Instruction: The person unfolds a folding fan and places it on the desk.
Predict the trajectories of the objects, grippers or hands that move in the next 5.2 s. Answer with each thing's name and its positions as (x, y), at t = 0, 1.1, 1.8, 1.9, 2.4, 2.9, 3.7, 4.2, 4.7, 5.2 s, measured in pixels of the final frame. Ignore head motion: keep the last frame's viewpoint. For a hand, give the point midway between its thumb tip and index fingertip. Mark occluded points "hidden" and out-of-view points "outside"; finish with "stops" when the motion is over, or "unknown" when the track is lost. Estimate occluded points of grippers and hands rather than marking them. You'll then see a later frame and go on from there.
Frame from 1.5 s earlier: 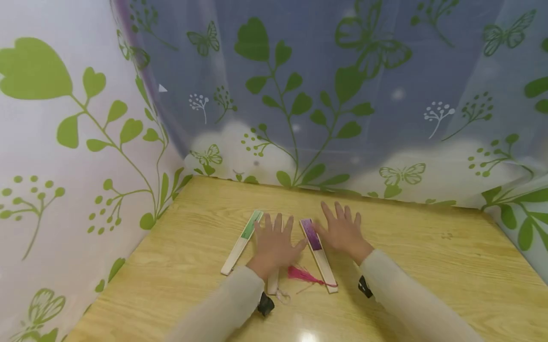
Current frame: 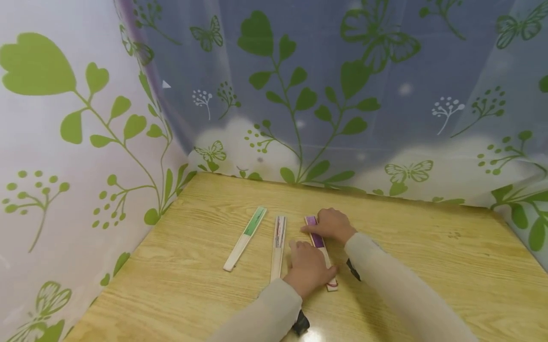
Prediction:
purple folding fan with pink tassel: (322, 251) (318, 234) (320, 227) (320, 225) (318, 224) (315, 222) (312, 212) (308, 206) (306, 201) (302, 197)
left hand: (321, 262) (317, 249) (318, 239) (318, 237) (312, 233) (308, 233) (301, 232) (298, 225) (294, 220) (289, 216)
right hand: (309, 227) (310, 206) (319, 201) (322, 200) (323, 202) (321, 204) (328, 204) (330, 203) (336, 203) (343, 201)

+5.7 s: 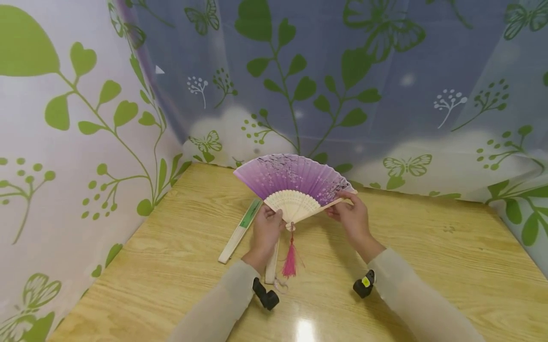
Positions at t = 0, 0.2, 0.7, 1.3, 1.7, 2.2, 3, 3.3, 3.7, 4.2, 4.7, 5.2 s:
purple folding fan with pink tassel: (295, 187) (291, 186) (287, 185) (286, 184) (288, 184) (297, 184) (339, 189) (355, 198) (370, 216) (381, 235) (392, 242) (401, 246)
left hand: (280, 207) (277, 206) (272, 206) (269, 204) (269, 201) (276, 199) (308, 194) (321, 199) (336, 209) (345, 217) (355, 211) (364, 213)
right hand: (332, 198) (329, 204) (328, 208) (329, 215) (329, 221) (331, 227) (348, 239) (356, 249) (369, 262) (378, 271) (386, 273) (388, 273)

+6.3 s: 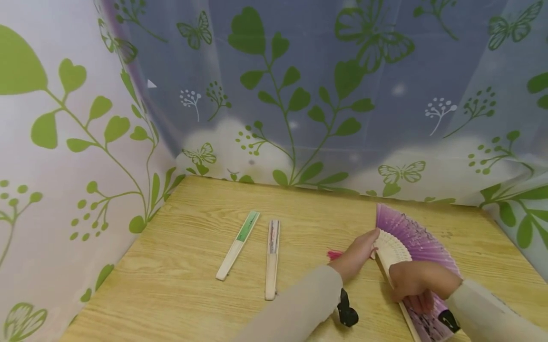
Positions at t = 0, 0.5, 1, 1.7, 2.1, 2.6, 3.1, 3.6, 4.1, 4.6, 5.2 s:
left hand: (375, 226) (360, 216) (320, 202) (281, 222) (273, 237) (271, 261) (270, 264) (270, 266) (271, 267) (273, 267) (276, 265)
right hand: (400, 294) (393, 285) (351, 245) (298, 229) (284, 231) (275, 234) (270, 235) (270, 236) (271, 236) (273, 236) (274, 229)

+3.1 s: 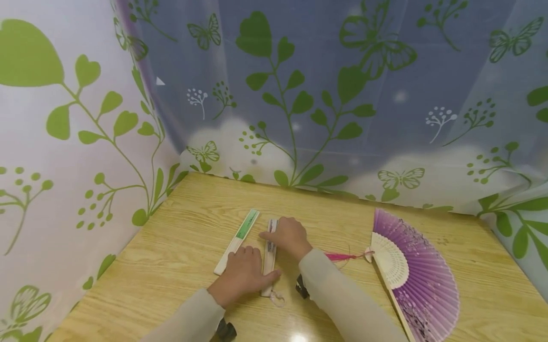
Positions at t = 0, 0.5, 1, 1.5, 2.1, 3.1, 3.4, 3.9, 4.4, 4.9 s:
white folding fan with red blossoms: (270, 256) (269, 256) (270, 258) (272, 258) (272, 251) (285, 241) (285, 241) (284, 241) (285, 239) (285, 237)
left hand: (268, 262) (268, 263) (269, 265) (271, 265) (274, 263) (283, 253) (283, 252) (279, 254) stops
right hand: (270, 233) (270, 235) (270, 235) (272, 235) (274, 228) (285, 217) (287, 217) stops

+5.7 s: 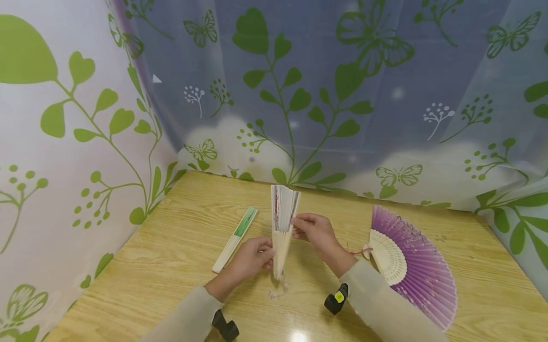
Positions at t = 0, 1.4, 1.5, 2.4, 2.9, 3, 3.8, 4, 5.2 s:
white folding fan with red blossoms: (283, 230) (280, 217) (279, 216) (274, 211) (273, 210) (272, 209) (271, 206) (271, 204) (281, 201)
left hand: (276, 247) (271, 237) (271, 237) (262, 229) (261, 229) (260, 228) (255, 222) (255, 222) (258, 212)
right hand: (292, 216) (303, 210) (301, 210) (299, 219) (301, 222) (302, 223) (303, 233) (304, 236) (307, 248)

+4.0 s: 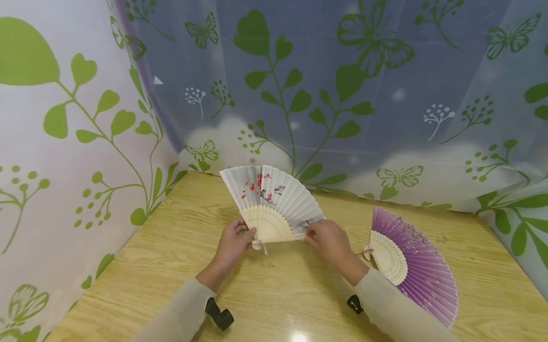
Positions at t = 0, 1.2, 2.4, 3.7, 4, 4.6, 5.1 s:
white folding fan with red blossoms: (271, 205) (281, 201) (313, 224) (322, 246) (322, 249) stops
left hand: (256, 222) (259, 213) (282, 214) (284, 226) (286, 226) (286, 215) (267, 216)
right hand: (304, 237) (308, 248) (298, 267) (296, 274) (295, 273) (298, 257) (284, 233)

